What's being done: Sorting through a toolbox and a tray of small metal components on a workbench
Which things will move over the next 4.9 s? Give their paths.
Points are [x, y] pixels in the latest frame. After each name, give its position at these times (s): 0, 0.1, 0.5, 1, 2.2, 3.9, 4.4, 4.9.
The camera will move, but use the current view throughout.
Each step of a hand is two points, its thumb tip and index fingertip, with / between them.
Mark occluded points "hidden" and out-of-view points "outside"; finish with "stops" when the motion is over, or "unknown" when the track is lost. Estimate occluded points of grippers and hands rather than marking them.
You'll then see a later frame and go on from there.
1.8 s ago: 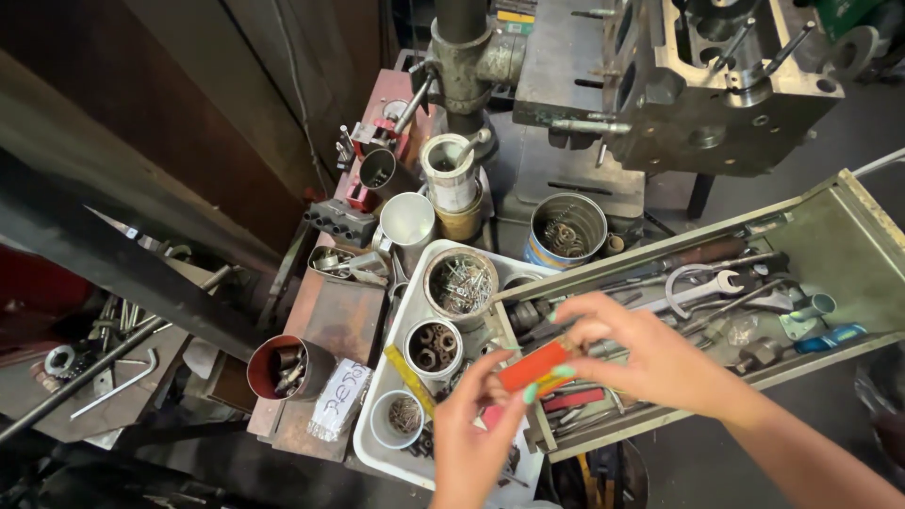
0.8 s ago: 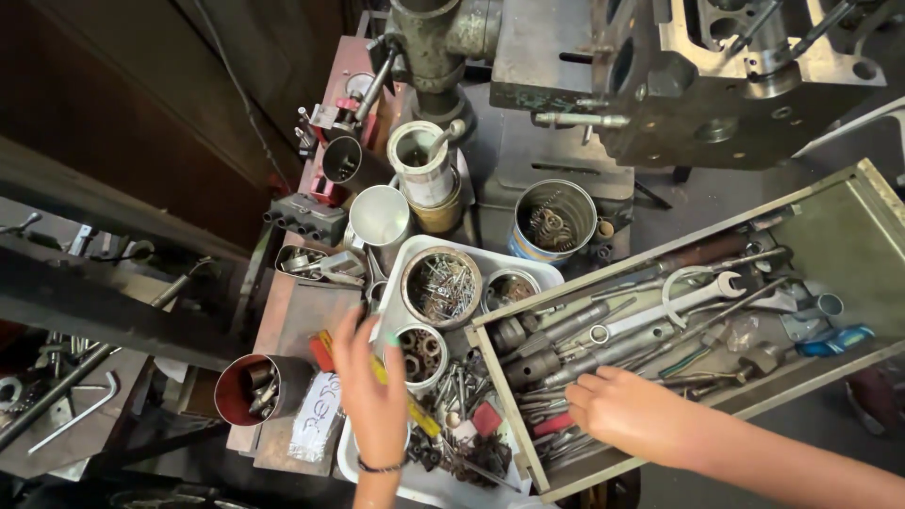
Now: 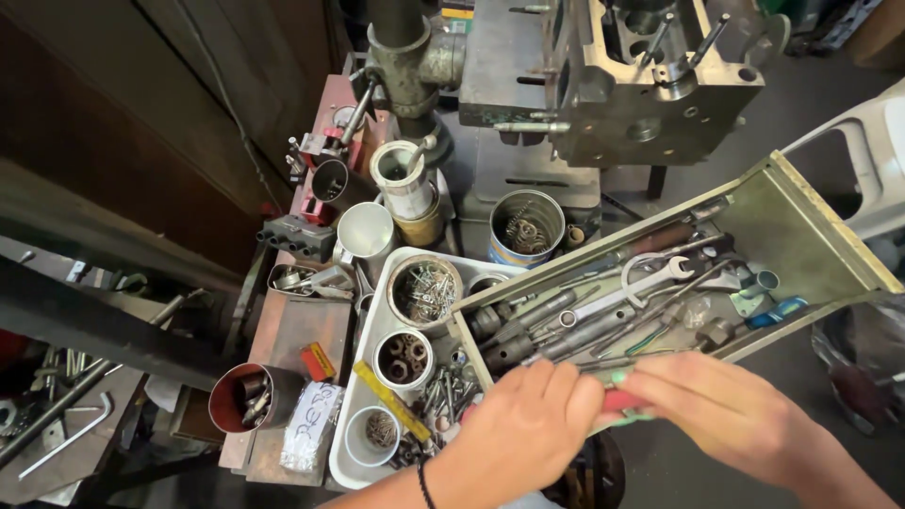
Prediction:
slim red plastic tube case: [611, 402] [604, 408] [619, 362] [564, 413] [521, 468] hidden hidden outside
left hand: [625, 411]/[573, 410] [600, 422]/[558, 423] [508, 408]/[530, 391] [520, 428]/[522, 413] [520, 468]/[525, 436] unknown
right hand: [640, 410]/[634, 384] [675, 446]/[639, 399] [654, 369]/[647, 343] [616, 413]/[601, 398] [580, 446]/[555, 423] unknown

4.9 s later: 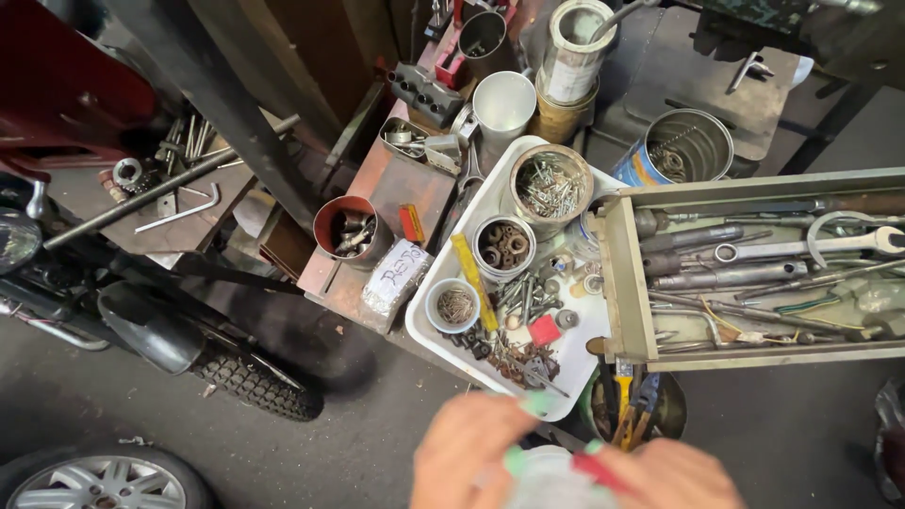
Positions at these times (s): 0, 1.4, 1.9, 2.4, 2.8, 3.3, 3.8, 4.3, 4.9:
slim red plastic tube case: [601, 471] [575, 406] [480, 331] [493, 329] [501, 327] [511, 326] stops
silver combination wrench: [809, 247] [809, 247] [809, 247] [809, 247] [809, 247] [809, 247] [827, 249] outside [504, 347]
left hand: [496, 438]/[511, 400] [551, 406]/[550, 403] [465, 343]/[460, 341] [506, 321]/[511, 326] [502, 329]/[509, 332] [511, 319]/[519, 314] [542, 282]/[547, 277] [581, 270]/[599, 254] [454, 357]/[462, 335]
right hand: [533, 450]/[517, 425] [620, 394]/[571, 410] [583, 411]/[576, 390] [575, 451]/[574, 414] [663, 490]/[640, 448] [860, 265]/[841, 248] [781, 288]/[757, 259] outside [560, 373]/[557, 353]

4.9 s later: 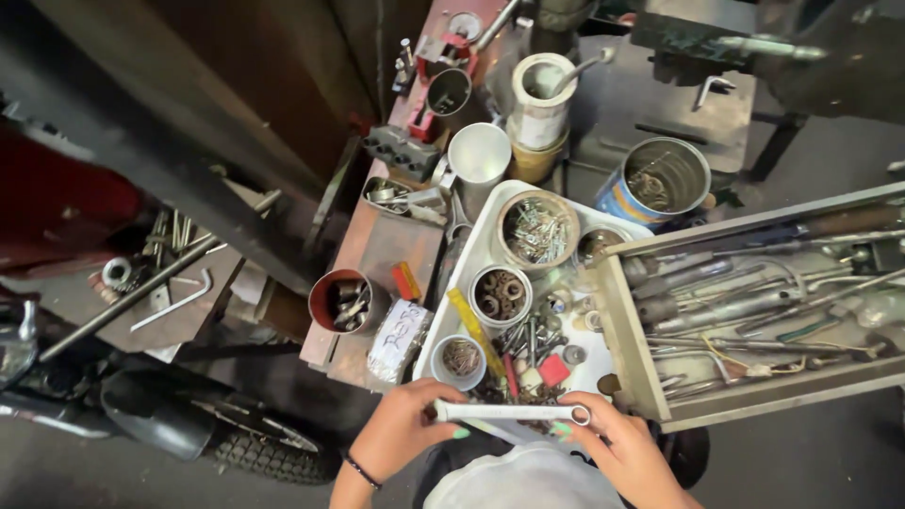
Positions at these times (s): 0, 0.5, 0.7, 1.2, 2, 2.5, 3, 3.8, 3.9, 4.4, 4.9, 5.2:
silver combination wrench: [509, 411] [500, 412] [528, 421] [579, 435] [673, 463] stops
silver tubular socket spanner: [745, 305] [745, 305] [745, 305] [745, 305] [745, 305] [745, 305] [730, 320] [771, 292] [787, 289] [843, 297] [774, 312] [758, 301]
left hand: [461, 431]/[465, 407] [471, 419]/[484, 411] [517, 428]/[536, 419] [532, 407]/[542, 382] [533, 382]/[539, 362] [537, 377]/[542, 357] [549, 379]/[554, 364] [549, 377]/[559, 364] [549, 378]/[559, 366] [563, 391]/[575, 366] [751, 327]/[758, 294] [683, 289]/[690, 268]
right hand: [569, 429]/[563, 407] [536, 427]/[523, 403] [542, 437]/[537, 419] [654, 448]/[662, 456] [816, 385]/[788, 369] [752, 335]/[741, 315] [775, 316]/[801, 315] [773, 300]/[827, 277] [781, 303]/[845, 266] [862, 312]/[883, 265] [768, 314]/[743, 282] [792, 327]/[786, 294]

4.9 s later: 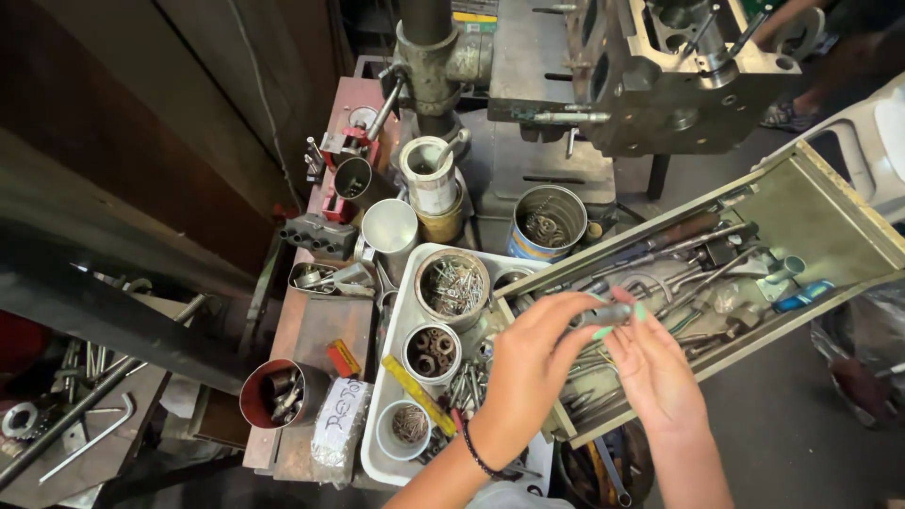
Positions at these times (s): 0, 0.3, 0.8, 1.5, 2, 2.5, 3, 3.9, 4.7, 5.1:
silver tubular socket spanner: [604, 314] [590, 307] [580, 319] [588, 342] [579, 373] [574, 368] [571, 380] [565, 402] [562, 371] [572, 388]
left hand: [595, 330]/[595, 302] [552, 309]/[555, 291] [539, 322]/[538, 299] [535, 336]/[544, 326] [537, 354]/[525, 386] [537, 379]/[522, 371] [526, 374]/[534, 366] [535, 386]/[540, 372] [587, 439]/[606, 406] [585, 471]/[616, 431]
right hand: [636, 315]/[614, 292] [645, 322]/[634, 295] [637, 336]/[640, 310] [648, 341]/[655, 342] [645, 358]/[646, 359] [650, 359]/[653, 354] [633, 384]/[637, 383] [597, 456]/[601, 424] [582, 397]/[579, 367] [580, 404]/[571, 368]

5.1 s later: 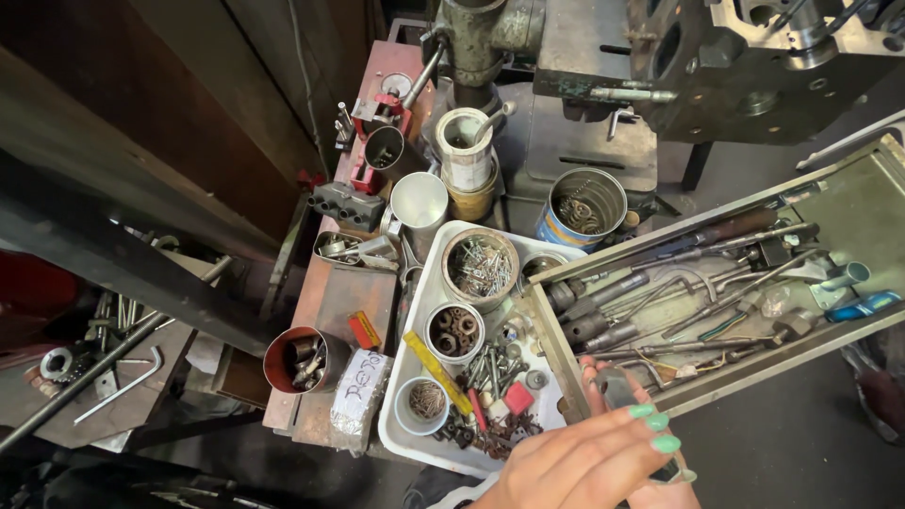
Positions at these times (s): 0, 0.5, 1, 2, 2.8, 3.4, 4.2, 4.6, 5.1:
silver tubular socket spanner: [622, 396] [572, 365] [579, 375] [539, 412] [512, 420] [301, 463] [414, 449] [414, 456] [364, 471]
left hand: [629, 485]/[662, 443] [534, 376]/[523, 352] [543, 389]/[536, 375] [544, 442]/[528, 407] [505, 445]/[491, 416] [301, 466]/[292, 458] [411, 464]/[406, 442] [408, 465]/[403, 443] [321, 504]/[330, 480]
right hand: [605, 401]/[598, 362] [628, 388]/[633, 366] [637, 386]/[648, 359] [540, 427]/[553, 390] [535, 428]/[523, 394] [461, 475]/[439, 447] [470, 490]/[448, 476] [465, 490]/[445, 477] [455, 490]/[429, 461]

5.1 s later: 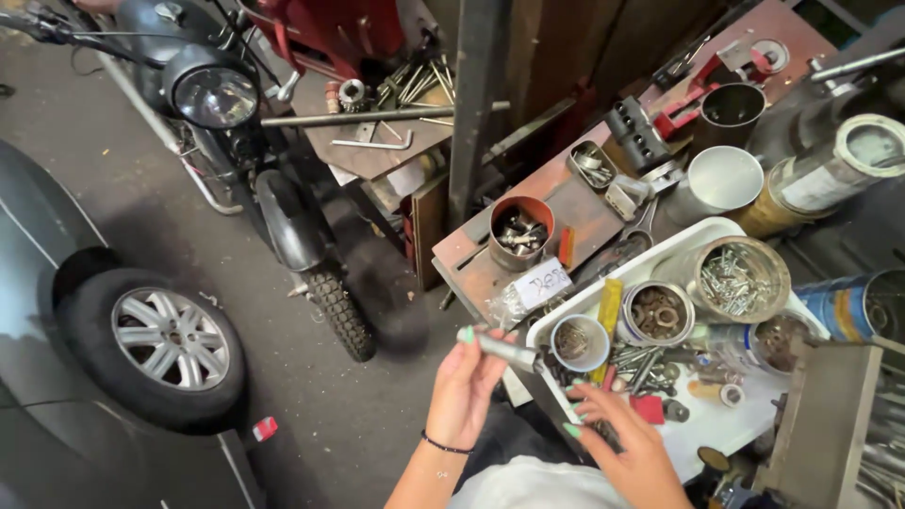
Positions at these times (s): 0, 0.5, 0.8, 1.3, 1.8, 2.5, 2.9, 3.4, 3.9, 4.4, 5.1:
silver tubular socket spanner: [503, 349] [606, 417] [602, 422] [603, 420] [648, 432] outside [797, 493] [640, 442] [748, 437] stops
dark cylindrical metal tool with shank: [841, 427] [841, 427] [841, 427] [841, 427] [841, 427] [841, 427] [841, 427] [841, 427] [841, 427] [851, 424] outside
left hand: [476, 344]/[489, 334] [578, 383]/[596, 366] [576, 344]/[609, 388] [587, 376]/[602, 383] [644, 391]/[638, 387] outside [718, 340]/[713, 353] [682, 351]/[680, 359] [726, 365]/[724, 376] [737, 373]/[727, 391] [746, 387]/[740, 400]
right hand: [580, 430]/[578, 391] [634, 473]/[657, 439] [643, 478]/[619, 496] [615, 463]/[623, 426] [662, 484]/[651, 455] outside outside [646, 480]/[645, 470] outside [843, 436]/[836, 420] outside

